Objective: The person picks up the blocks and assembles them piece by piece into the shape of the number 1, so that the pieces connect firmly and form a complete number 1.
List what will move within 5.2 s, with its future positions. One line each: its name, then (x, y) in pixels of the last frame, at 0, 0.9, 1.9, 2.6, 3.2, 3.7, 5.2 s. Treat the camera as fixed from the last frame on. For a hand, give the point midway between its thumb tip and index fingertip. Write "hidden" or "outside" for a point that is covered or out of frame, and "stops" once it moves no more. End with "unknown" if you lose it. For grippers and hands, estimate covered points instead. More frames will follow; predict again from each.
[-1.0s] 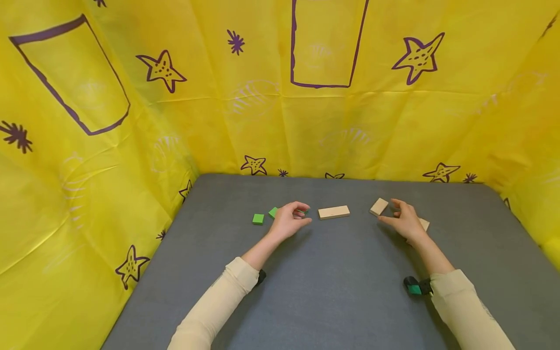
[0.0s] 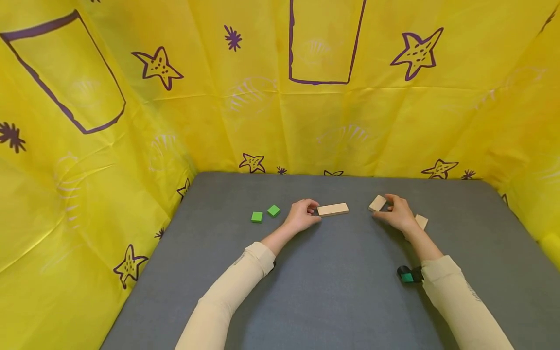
long wooden block: (333, 209) (333, 209) (330, 213) (329, 224) (331, 237) (331, 249) (330, 283)
left hand: (317, 213) (319, 212) (318, 216) (314, 225) (316, 240) (315, 251) (313, 285)

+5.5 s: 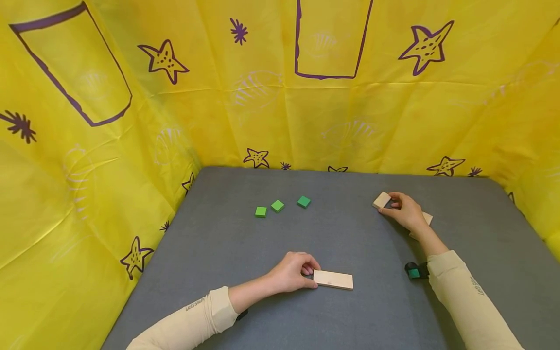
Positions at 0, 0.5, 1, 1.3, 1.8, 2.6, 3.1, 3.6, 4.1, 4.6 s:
short wooden block: (382, 200) (381, 200) (382, 201) (382, 202) (380, 204) (368, 214) (356, 226) (345, 238) (337, 250) (334, 257)
right hand: (384, 203) (384, 203) (384, 203) (384, 204) (383, 206) (371, 217) (358, 229) (347, 241) (339, 254) (335, 261)

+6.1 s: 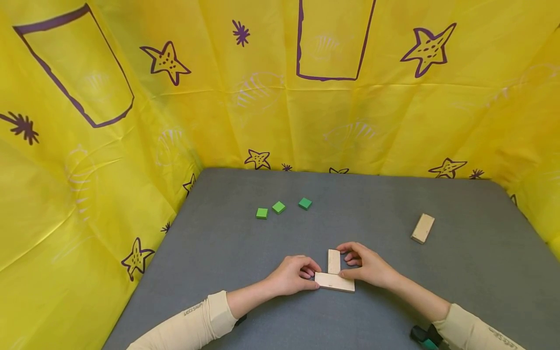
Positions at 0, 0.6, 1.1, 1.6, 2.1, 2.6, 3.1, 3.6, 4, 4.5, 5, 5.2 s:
right hand: (337, 264) (340, 261) (349, 257) (362, 253) (375, 246) (387, 242) (403, 233) (423, 226) (430, 226) (429, 227) stops

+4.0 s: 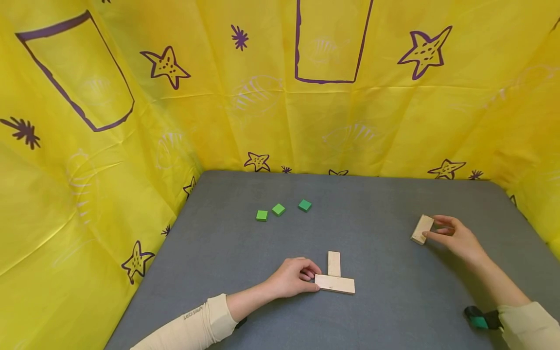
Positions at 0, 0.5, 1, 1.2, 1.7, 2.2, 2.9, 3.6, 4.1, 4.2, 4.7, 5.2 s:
long wooden block: (422, 229) (422, 229) (422, 228) (422, 228) (422, 228) (422, 228) (418, 228) (405, 226) (390, 226) (386, 227) (369, 229) (352, 230)
right hand: (430, 227) (428, 228) (426, 230) (426, 231) (425, 232) (425, 232) (422, 230) (410, 227) (393, 228) (389, 228) (372, 231) (354, 232)

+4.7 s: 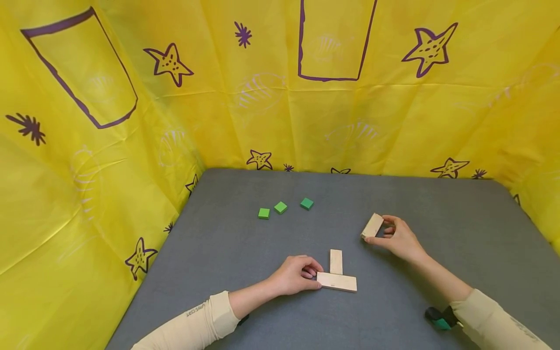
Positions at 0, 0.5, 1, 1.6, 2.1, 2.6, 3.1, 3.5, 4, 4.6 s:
long wooden block: (372, 227) (355, 229) (344, 231) (339, 233) stops
right hand: (374, 229) (356, 230) (345, 234) (339, 235) (338, 236) (337, 236) (337, 235) (337, 235) (336, 228) (335, 221)

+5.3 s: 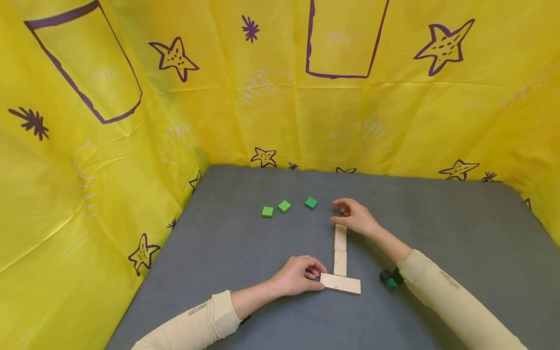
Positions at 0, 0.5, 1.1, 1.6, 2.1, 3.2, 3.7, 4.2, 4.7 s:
dark green square block: (312, 203) (312, 203) (312, 203) (312, 203) (311, 202) (315, 203) (322, 202) (330, 201) (336, 205)
right hand: (331, 212) (323, 207) (315, 204) (311, 204) (309, 203) (312, 204) (320, 203) (328, 203) (335, 207)

